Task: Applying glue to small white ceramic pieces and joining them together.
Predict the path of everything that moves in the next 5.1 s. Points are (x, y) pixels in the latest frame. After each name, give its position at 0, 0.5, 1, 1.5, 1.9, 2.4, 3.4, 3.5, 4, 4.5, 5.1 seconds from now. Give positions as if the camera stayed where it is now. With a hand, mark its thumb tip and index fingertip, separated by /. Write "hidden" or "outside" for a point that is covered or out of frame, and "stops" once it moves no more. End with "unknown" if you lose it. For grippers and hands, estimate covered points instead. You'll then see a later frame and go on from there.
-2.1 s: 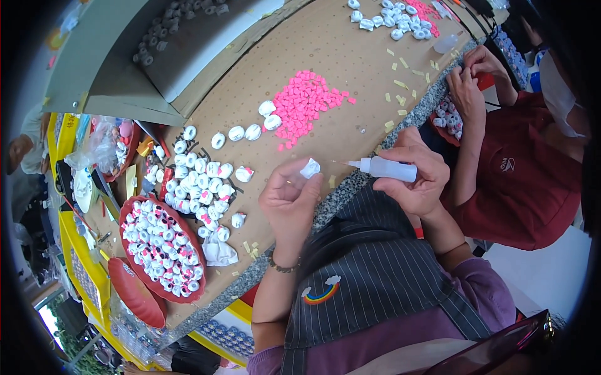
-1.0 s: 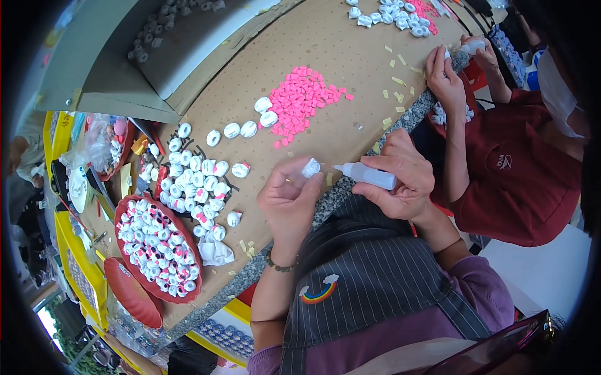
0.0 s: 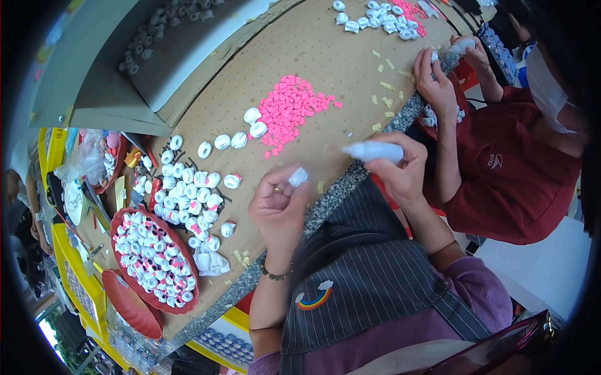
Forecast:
translucent glue bottle: (376, 151) (353, 124) (358, 160) (366, 166) (361, 169) (360, 176) (343, 167) (334, 137) (348, 113) (344, 130) (322, 144)
white ceramic piece: (298, 177) (295, 177) (308, 176) (310, 175) (319, 179) (316, 184) (299, 182) (291, 180) (246, 181) (208, 181) (208, 184)
white ceramic piece: (223, 142) (223, 142) (223, 142) (223, 142) (223, 142) (223, 142) (223, 142) (223, 142) (223, 142) (223, 142) (250, 157)
tiny pink piece: hidden hidden hidden (326, 169) (326, 179) (321, 184) (301, 183) hidden hidden hidden hidden
left hand: (305, 183)/(293, 164) (302, 184)/(289, 167) (310, 183)/(308, 163) (318, 182)/(309, 163) (326, 185)/(319, 166) (320, 190)/(318, 173) (304, 185)/(304, 170) (296, 185)/(296, 170) (263, 185)/(261, 178) (231, 189)/(229, 177) (250, 168)/(247, 145)
right hand: (365, 166)/(368, 147) (343, 108)/(345, 102) (331, 159)/(332, 153) (331, 171)/(328, 166) (328, 180)/(327, 174) (327, 182)/(324, 179) (317, 162)/(314, 161) (309, 141)/(305, 139) (327, 105)/(325, 95) (326, 146)/(320, 118) (306, 159)/(301, 140)

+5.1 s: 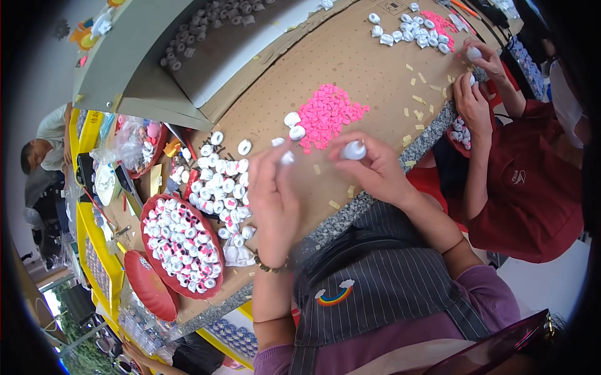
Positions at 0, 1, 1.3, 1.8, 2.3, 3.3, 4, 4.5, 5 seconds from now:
translucent glue bottle: (354, 151) (385, 182) (383, 187) (374, 191) (376, 191) (380, 190) (378, 120) (388, 168) (390, 179)
white ceramic piece: (287, 157) (325, 183) (326, 182) (324, 183) (325, 183) (325, 184) (315, 181) (339, 178) (337, 181)
left hand: (285, 168)/(284, 147) (336, 192)/(323, 169) (334, 190)/(323, 171) (333, 190)/(322, 172) (333, 189)/(323, 174) (332, 190)/(324, 173) (323, 187)/(312, 170) (342, 184)/(338, 167) (342, 188)/(334, 169)
right hand: (339, 164)/(335, 146) (373, 198)/(381, 170) (371, 203)/(380, 176) (362, 206)/(372, 177) (365, 205)/(374, 176) (370, 202)/(378, 176) (373, 110)/(373, 107) (361, 168)/(363, 164) (357, 187)/(358, 183)

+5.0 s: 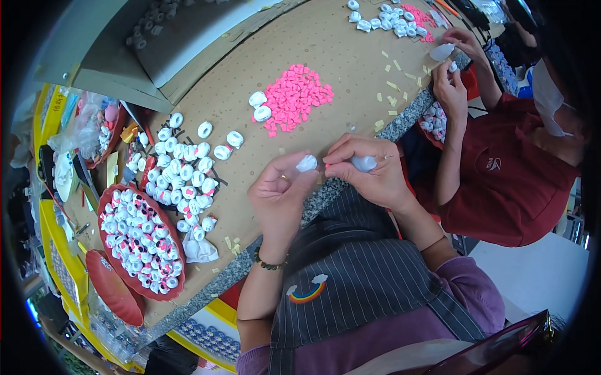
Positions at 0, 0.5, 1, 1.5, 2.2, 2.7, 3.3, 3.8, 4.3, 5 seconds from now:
translucent glue bottle: (364, 163) (359, 163) (358, 174) (355, 178) (318, 165) (342, 138) (366, 163) (354, 170) stops
white ceramic piece: (307, 164) (319, 171) (312, 171) (313, 174) hidden hidden hidden hidden hidden hidden
white ceramic piece: (235, 139) (235, 139) (235, 139) (235, 139) (235, 139) (287, 158) (293, 164) stops
left hand: (311, 173)/(302, 152) (314, 177)/(316, 160) (316, 179)/(314, 160) (317, 179)/(318, 162) (236, 173)/(231, 165) (287, 162)/(287, 146) (301, 172)/(290, 154) stops
right hand: (328, 171)/(330, 166) (325, 176)/(327, 168) (326, 172)/(320, 163) (331, 171)/(325, 167) (319, 168)/(305, 148) (333, 154)/(326, 128) (351, 176)/(361, 150) (341, 181)/(351, 158) (342, 182)/(353, 157) (347, 185)/(354, 157)

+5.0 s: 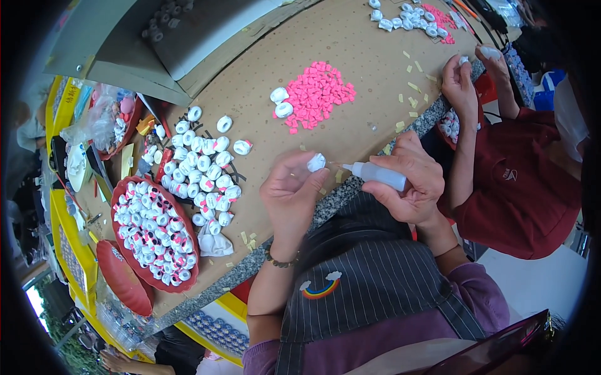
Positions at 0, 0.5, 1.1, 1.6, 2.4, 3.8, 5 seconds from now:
translucent glue bottle: (378, 174) (377, 174) (393, 151) (373, 108) (379, 164) (382, 163) (378, 175)
white ceramic piece: (316, 163) (317, 162) (315, 163) (310, 163) (329, 155) (337, 162) (336, 170)
tiny pink piece: hidden hidden hidden (350, 93) (348, 149) (344, 164) (341, 172)
left hand: (323, 172)/(312, 153) (325, 173)/(315, 153) (321, 173)/(312, 155) (316, 170)/(305, 151) (331, 164)/(326, 144) (337, 170)/(336, 152) (339, 177)/(341, 159)
right hand: (368, 186)/(376, 158) (365, 185)/(375, 160) (381, 163)/(386, 142) (362, 100)/(362, 97) (356, 150)/(354, 146) (349, 167)/(351, 162) (352, 172)/(345, 166)

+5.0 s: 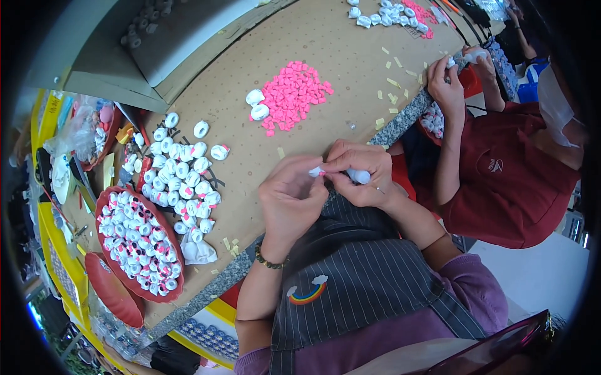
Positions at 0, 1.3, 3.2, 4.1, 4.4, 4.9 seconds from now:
translucent glue bottle: (359, 175) (346, 126) (354, 184) (355, 183) (359, 181) (375, 148)
white ceramic piece: (316, 172) (215, 168) stops
white ceramic piece: (259, 112) (264, 118) (300, 171) stops
left hand: (319, 178)/(321, 160) (265, 127)/(264, 115) (310, 179)/(290, 156) (310, 179)/(290, 156) (310, 179)/(290, 156) (304, 180)/(284, 158)
right hand: (332, 173)/(325, 168) (331, 144)/(330, 123) (337, 199)/(352, 169) (340, 199)/(354, 169) (345, 195)/(356, 167) (364, 164)/(367, 145)

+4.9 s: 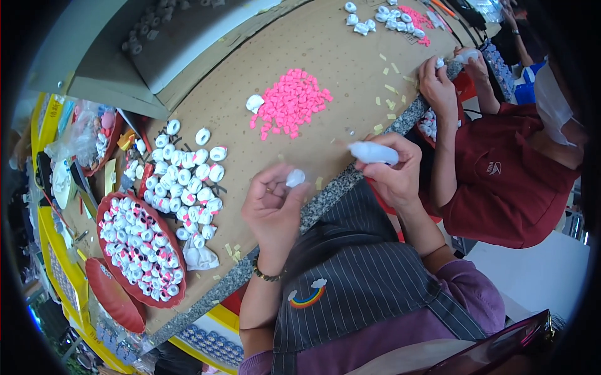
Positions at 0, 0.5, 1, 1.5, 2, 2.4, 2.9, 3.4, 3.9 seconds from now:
translucent glue bottle: (374, 153) (360, 98) (364, 102) (346, 108) (352, 161) (348, 168) (345, 184) (344, 186) (331, 178)
tiny pink piece: hidden hidden (330, 98) (323, 128) (314, 166) (312, 179) (311, 183) (310, 183) hidden
left hand: (304, 185)/(284, 164) (296, 185)/(287, 168) (295, 182)/(282, 163) (295, 184)/(285, 168) (307, 180)/(299, 162) (309, 184)/(305, 167) (309, 188)/(308, 169) (309, 189)/(308, 174) (252, 185)/(250, 173)
right hand: (363, 168)/(366, 149) (343, 100)/(353, 96) (338, 103)/(340, 98) (347, 106)/(345, 99) (322, 169)/(319, 167) (319, 176)/(315, 171) (323, 179)/(315, 176) (324, 179)/(315, 179) (321, 177)/(310, 162)

